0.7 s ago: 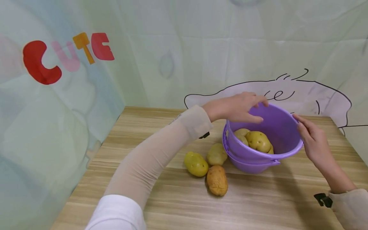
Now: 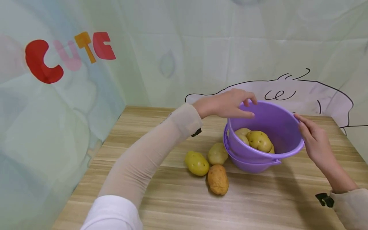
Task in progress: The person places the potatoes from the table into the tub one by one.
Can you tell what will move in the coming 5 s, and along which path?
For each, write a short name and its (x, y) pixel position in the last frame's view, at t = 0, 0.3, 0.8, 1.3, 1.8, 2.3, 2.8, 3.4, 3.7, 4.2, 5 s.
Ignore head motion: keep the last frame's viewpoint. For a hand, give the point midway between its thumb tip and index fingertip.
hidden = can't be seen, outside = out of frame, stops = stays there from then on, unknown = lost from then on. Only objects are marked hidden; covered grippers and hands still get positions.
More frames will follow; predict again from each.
left hand: (247, 111) (238, 109) (224, 108) (211, 112) (207, 123) (206, 137) (201, 153) (199, 163) (198, 166) stops

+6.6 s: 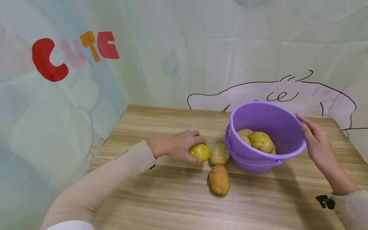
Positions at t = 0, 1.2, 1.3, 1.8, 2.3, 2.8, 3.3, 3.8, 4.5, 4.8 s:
bright yellow potato: (199, 152) (207, 135) (208, 134) (212, 128) (218, 122) (225, 119) (235, 118) (246, 118) (257, 121) (260, 124)
left hand: (196, 153) (204, 135) (205, 134) (208, 128) (215, 124) (221, 120) (231, 119) (241, 119) (252, 122) (255, 125)

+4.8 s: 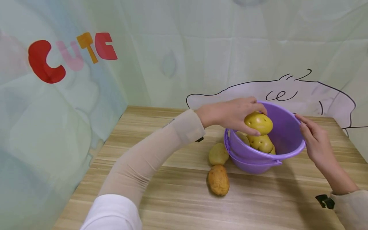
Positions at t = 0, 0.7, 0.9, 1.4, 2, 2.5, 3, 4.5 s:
bright yellow potato: (259, 123) (253, 135) (258, 141) stops
left hand: (254, 125) (253, 127) (254, 126) (251, 124) (244, 121) (234, 117) (223, 117) (213, 138)

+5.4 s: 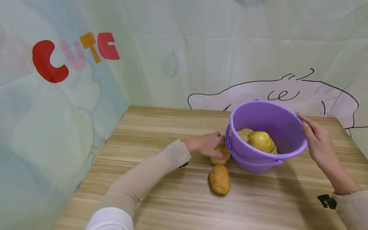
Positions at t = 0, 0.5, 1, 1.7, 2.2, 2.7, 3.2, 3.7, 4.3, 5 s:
pale beige potato: (220, 154) (220, 154) (220, 154) (218, 152) (215, 148) (211, 142) (212, 136) (212, 132) (212, 126) (215, 119)
left hand: (219, 150) (222, 150) (222, 151) (219, 148) (215, 145) (212, 138) (212, 131) (213, 128) (213, 122) (216, 115)

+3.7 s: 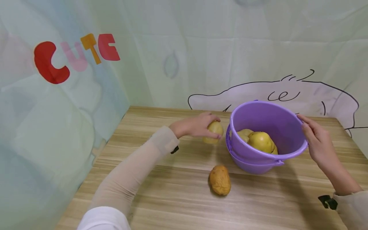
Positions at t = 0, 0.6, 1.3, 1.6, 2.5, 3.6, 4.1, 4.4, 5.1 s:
pale beige potato: (213, 132) (213, 127) (215, 119) (219, 116) (231, 112) (246, 115) (248, 117) (249, 119) (256, 123)
left hand: (213, 129) (213, 122) (216, 115) (219, 113) (232, 108) (247, 111) (250, 113) (250, 115) (248, 113)

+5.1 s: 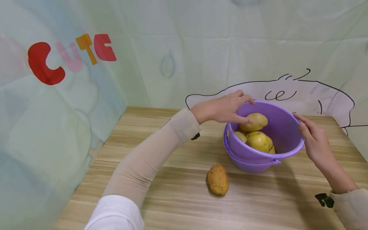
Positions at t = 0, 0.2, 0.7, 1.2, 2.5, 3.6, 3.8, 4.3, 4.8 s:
left hand: (245, 113) (243, 112) (235, 110) (225, 110) (211, 125) (215, 154) (217, 162) (220, 177) (221, 182)

